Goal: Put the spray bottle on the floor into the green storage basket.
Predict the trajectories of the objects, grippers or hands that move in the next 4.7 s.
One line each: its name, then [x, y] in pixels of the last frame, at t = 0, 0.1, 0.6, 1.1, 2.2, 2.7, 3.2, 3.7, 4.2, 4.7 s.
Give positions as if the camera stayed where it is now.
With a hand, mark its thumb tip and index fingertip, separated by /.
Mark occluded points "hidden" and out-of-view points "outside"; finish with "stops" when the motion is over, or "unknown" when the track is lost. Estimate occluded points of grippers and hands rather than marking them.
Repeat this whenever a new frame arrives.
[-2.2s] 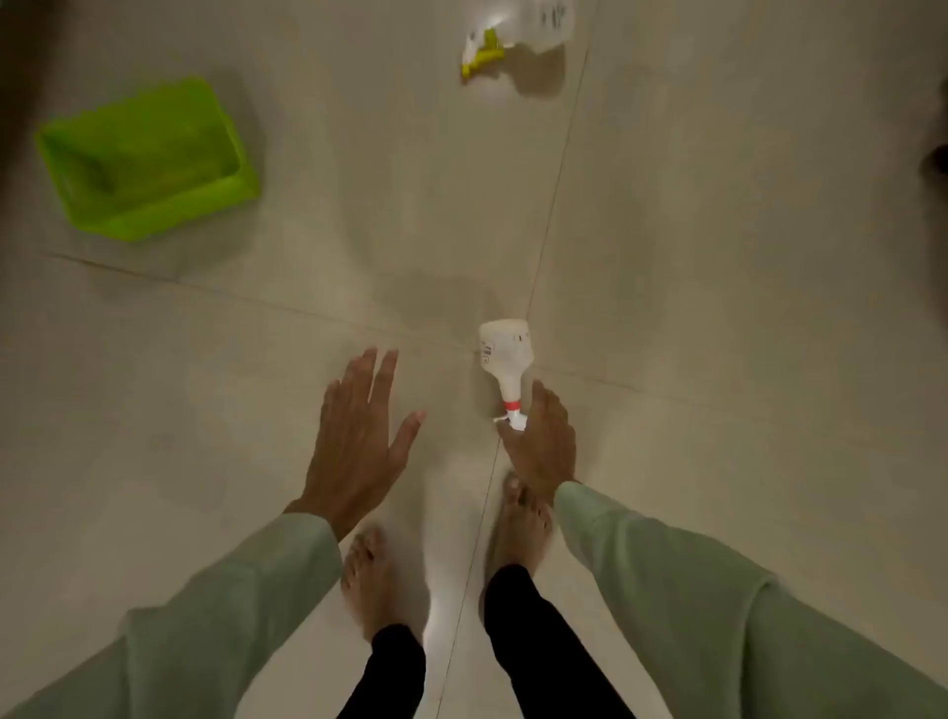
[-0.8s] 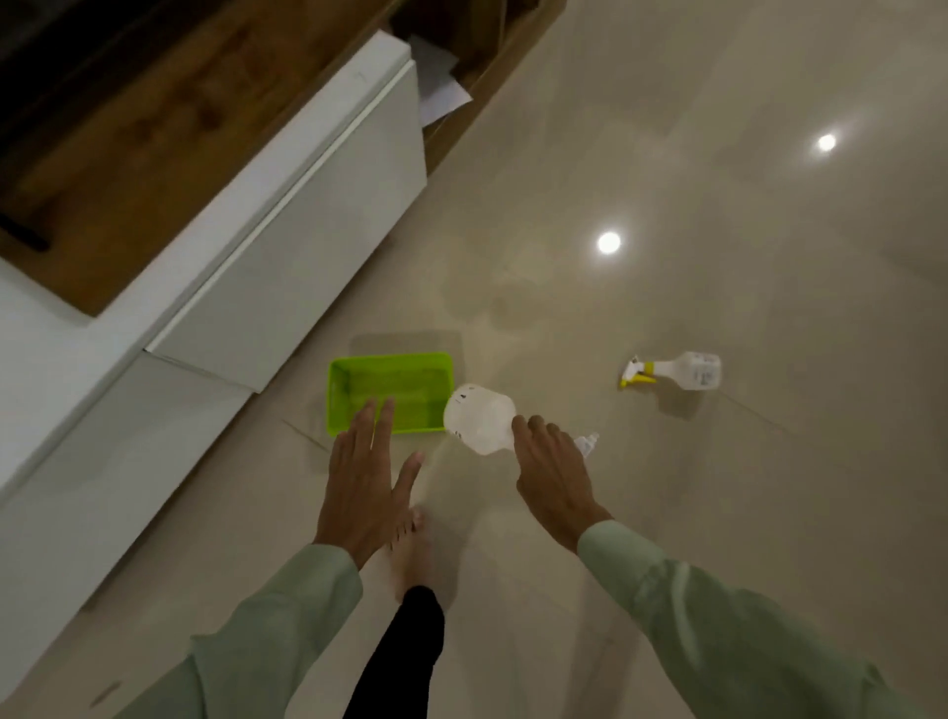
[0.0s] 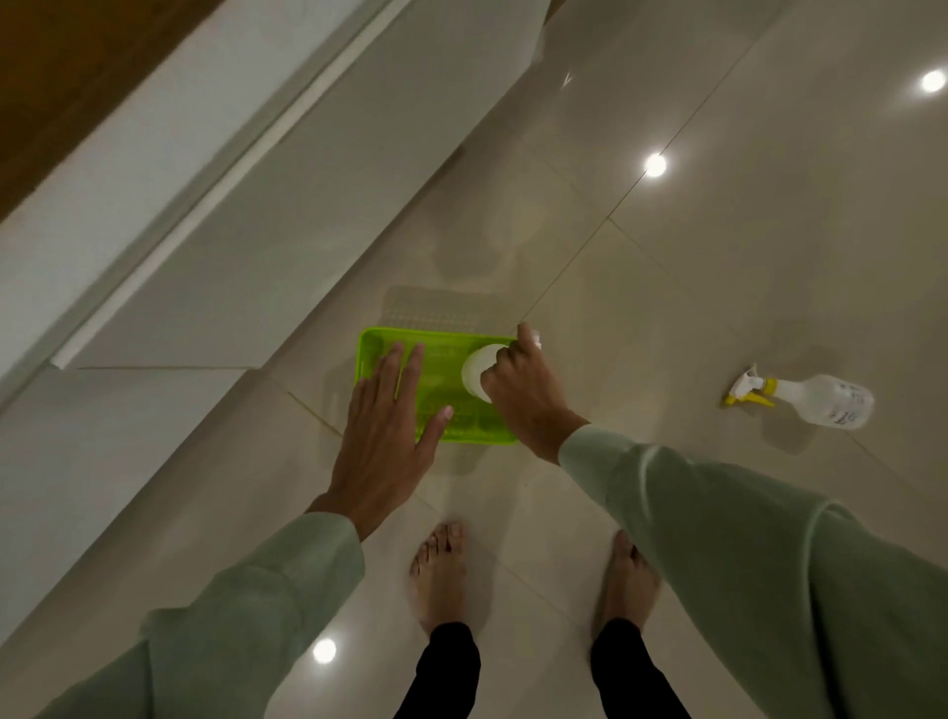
spray bottle with yellow trigger: [815, 399] [815, 399] [815, 399] [815, 399] [815, 399] [815, 399] [808, 411] [727, 395] [449, 424] [381, 407]
left hand: [445, 405]/[417, 347] [444, 399]/[416, 341] [437, 383]/[407, 329] [439, 390]/[409, 334] [718, 445]/[691, 372] [749, 411]/[735, 358] [742, 435]/[717, 382] [708, 439]/[654, 368] [404, 458]/[364, 408] [374, 382]/[363, 368]
right hand: [522, 390]/[517, 395] [516, 384]/[517, 387] [488, 380]/[494, 324] [499, 363]/[505, 362] [798, 448]/[836, 418] [805, 443]/[830, 371] [798, 448]/[819, 403] [708, 444]/[754, 375] [406, 475]/[474, 396] [351, 427]/[390, 371]

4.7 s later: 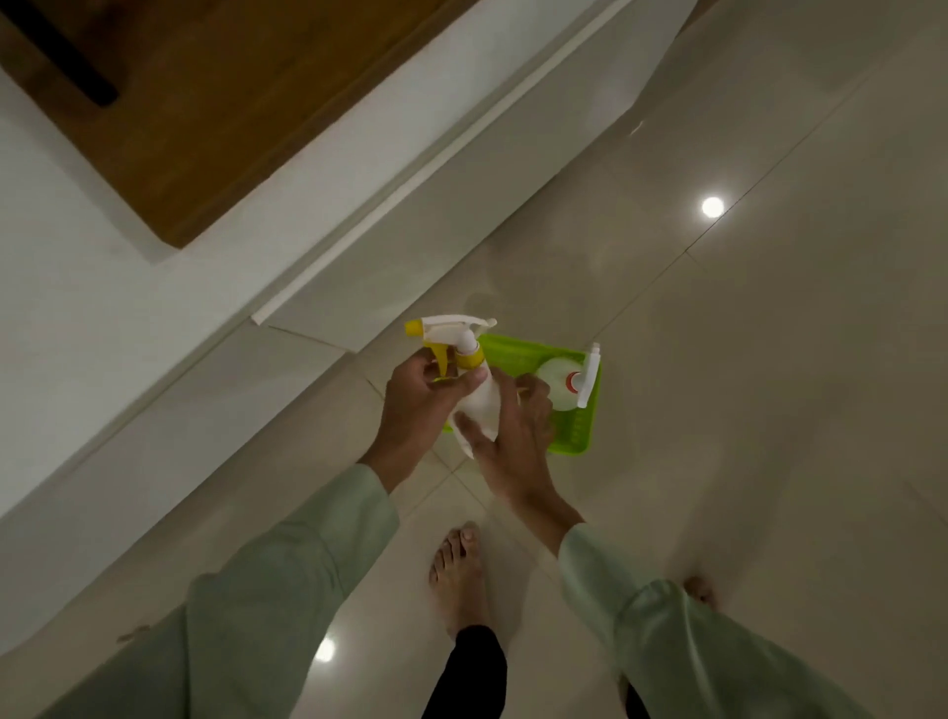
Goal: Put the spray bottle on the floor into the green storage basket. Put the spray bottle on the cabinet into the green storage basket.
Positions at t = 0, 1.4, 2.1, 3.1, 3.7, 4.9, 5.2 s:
spray bottle with yellow trigger: [477, 400] [476, 361] stops
left hand: [485, 375]/[471, 361] [487, 352]/[476, 328] [486, 360]/[465, 329] unknown
right hand: [456, 413]/[488, 369] [473, 374]/[478, 348] [472, 383]/[488, 354] unknown

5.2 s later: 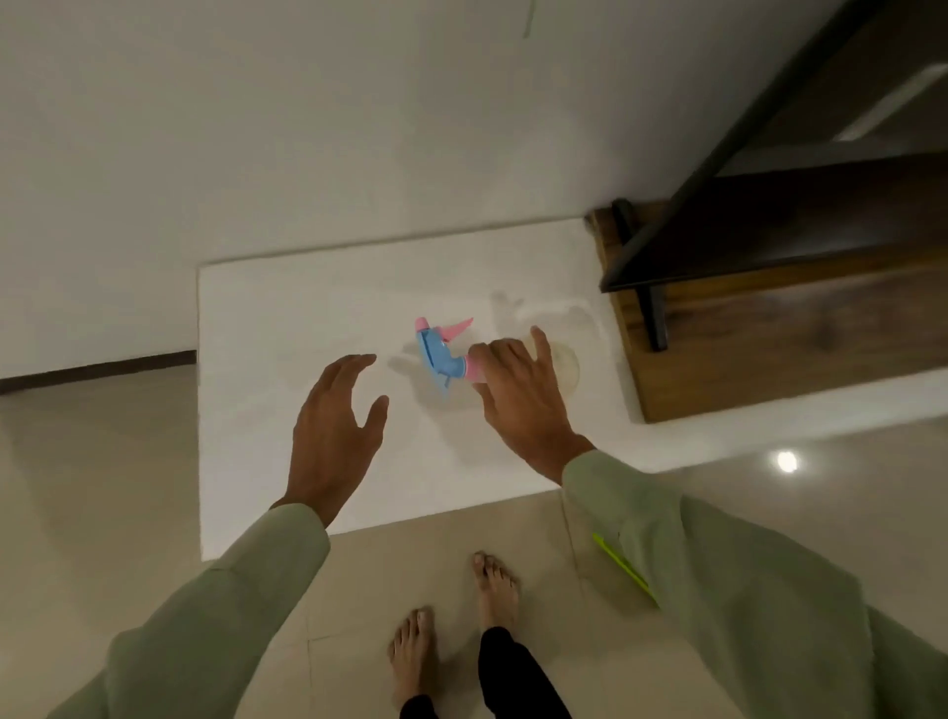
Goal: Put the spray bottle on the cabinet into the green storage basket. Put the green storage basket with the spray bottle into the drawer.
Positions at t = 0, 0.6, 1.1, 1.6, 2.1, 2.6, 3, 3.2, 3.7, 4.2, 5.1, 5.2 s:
spray bottle with blue and pink head: [511, 366] [738, 642] [806, 694] [678, 572] [674, 566] [671, 569] [676, 571] [674, 571] [672, 570] [664, 567] stops
green plastic storage basket: [624, 568] [624, 568] [624, 568] [624, 568] [624, 568] [624, 568] [624, 568] [624, 568] [624, 568] [624, 568] [653, 543] [660, 545]
left hand: [381, 400]/[371, 360] [639, 578]/[648, 531] [749, 639]/[754, 590] [653, 551]/[661, 521] [644, 540]/[650, 513] [642, 547]/[647, 520] [650, 551]/[655, 524] [651, 553]/[656, 526] [647, 553]/[652, 526] [644, 551]/[642, 521] [614, 529]/[630, 502] [621, 532]/[635, 502]
right hand: [486, 385]/[477, 366] [728, 644]/[745, 631] [791, 699]/[811, 678] [669, 573]/[681, 565] [663, 569]/[677, 561] [655, 579]/[683, 565] [660, 582]/[687, 569] [663, 575]/[679, 567] [658, 574]/[679, 563] [697, 622]/[717, 614] [702, 622]/[710, 587] [712, 629]/[720, 592]

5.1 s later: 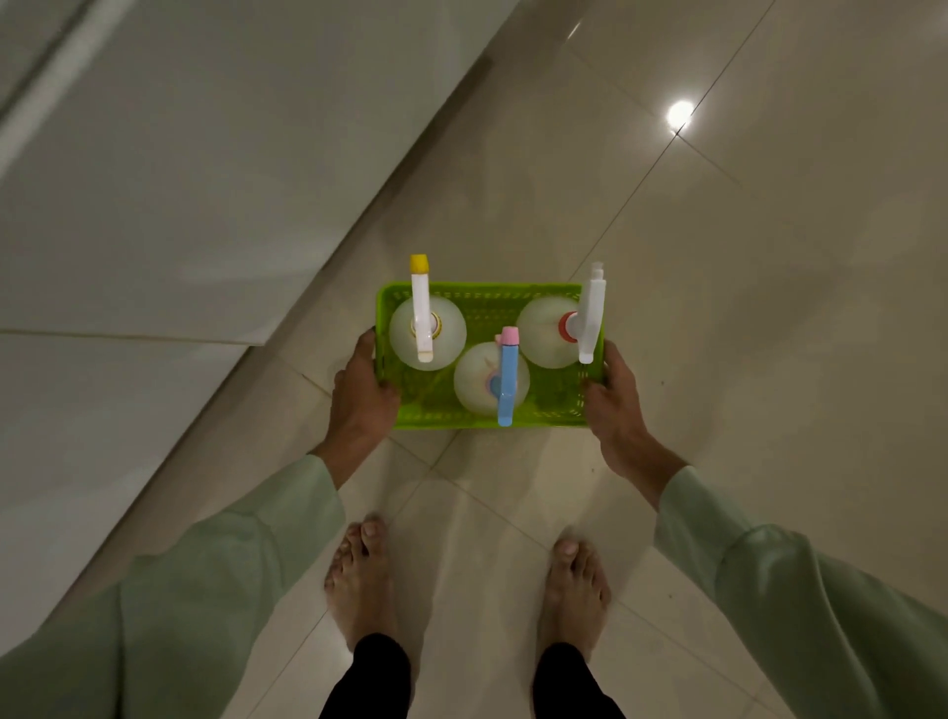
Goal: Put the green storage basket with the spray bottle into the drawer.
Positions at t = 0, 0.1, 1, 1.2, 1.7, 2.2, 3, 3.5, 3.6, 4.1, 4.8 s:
green plastic storage basket: [489, 341] [490, 339] hidden hidden hidden outside hidden hidden hidden hidden hidden
white cabinet drawer: [89, 445] [89, 445] [89, 445] [89, 445] hidden hidden hidden hidden hidden [84, 567] outside

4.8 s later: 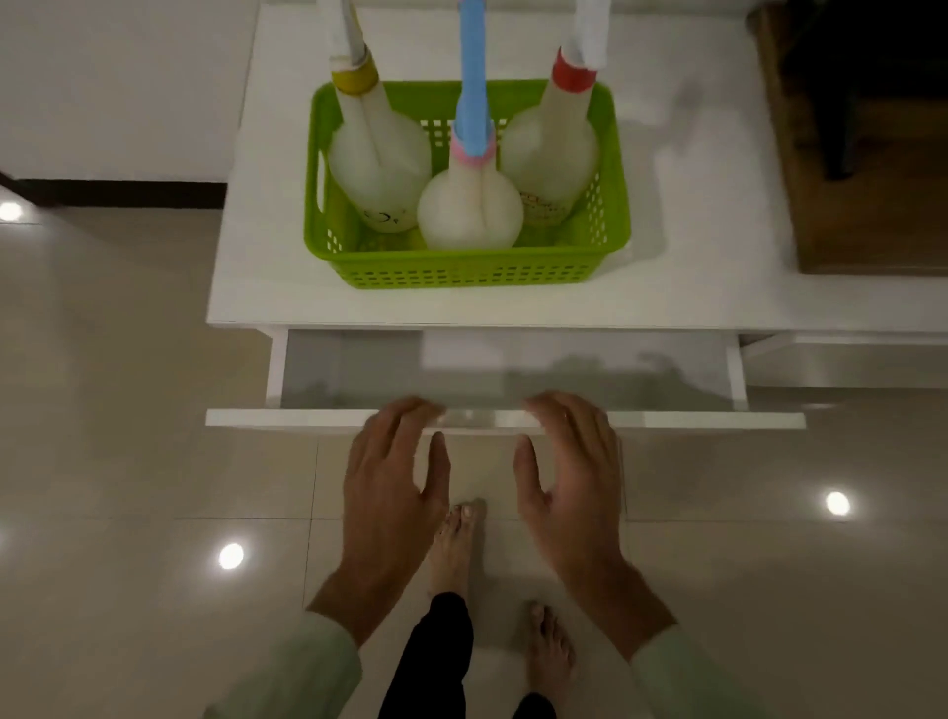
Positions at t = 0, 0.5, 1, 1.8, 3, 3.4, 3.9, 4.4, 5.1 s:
green plastic storage basket: [467, 259] [467, 259] [467, 259] [453, 166] [544, 468] [526, 449] [513, 456] [515, 468] [515, 468]
white cabinet drawer: [505, 397] [497, 440] [498, 493] [499, 559] [499, 559] [499, 559] [499, 559] [499, 559] [504, 577]
left hand: [435, 441]/[439, 410] [433, 501]/[440, 480] [424, 606]/[441, 577] [334, 231]/[309, 173] [396, 517]/[408, 465] [427, 473]/[419, 454] [427, 477]/[415, 466] [410, 498]/[399, 460] [435, 609]/[430, 595]
right hand: [527, 440]/[525, 406] [533, 502]/[532, 486] [531, 613]/[526, 584] [579, 199]/[616, 146] [681, 518]/[670, 439] [627, 475]/[617, 439] [591, 474]/[590, 456] [628, 505]/[621, 461] [658, 590]/[622, 594]

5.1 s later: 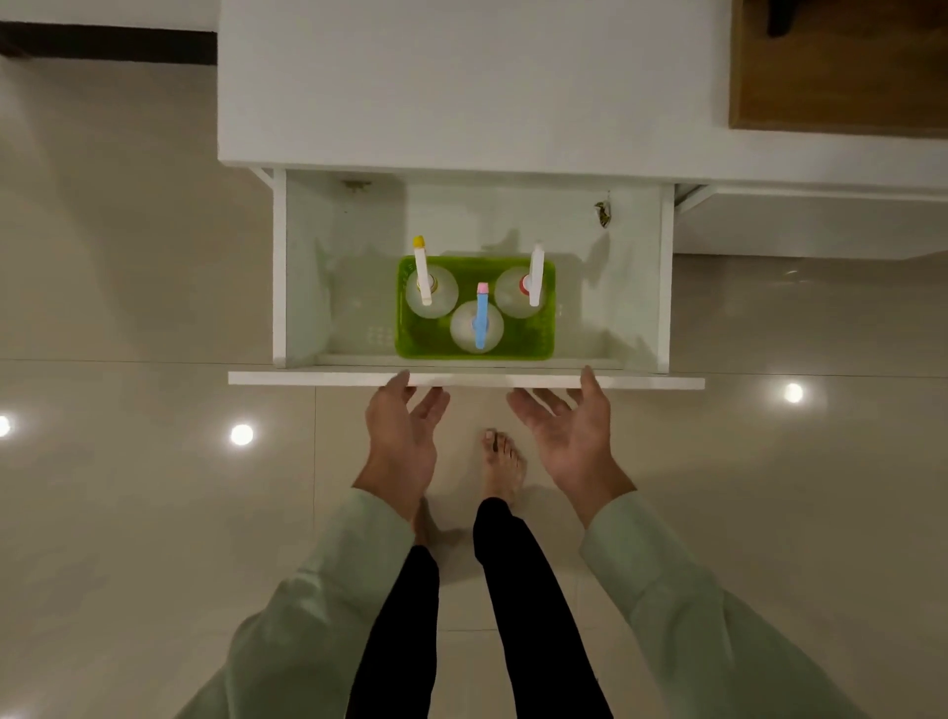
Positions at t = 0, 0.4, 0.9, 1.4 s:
white cabinet drawer: [468, 371] [468, 341] [470, 244] [479, 191]
left hand: [415, 376]/[413, 375] [408, 336]/[405, 340] [401, 228]/[406, 239] [356, 130]/[401, 171]
right hand: [574, 367]/[553, 379] [560, 324]/[547, 332] [558, 229]/[556, 239] [572, 155]/[568, 170]

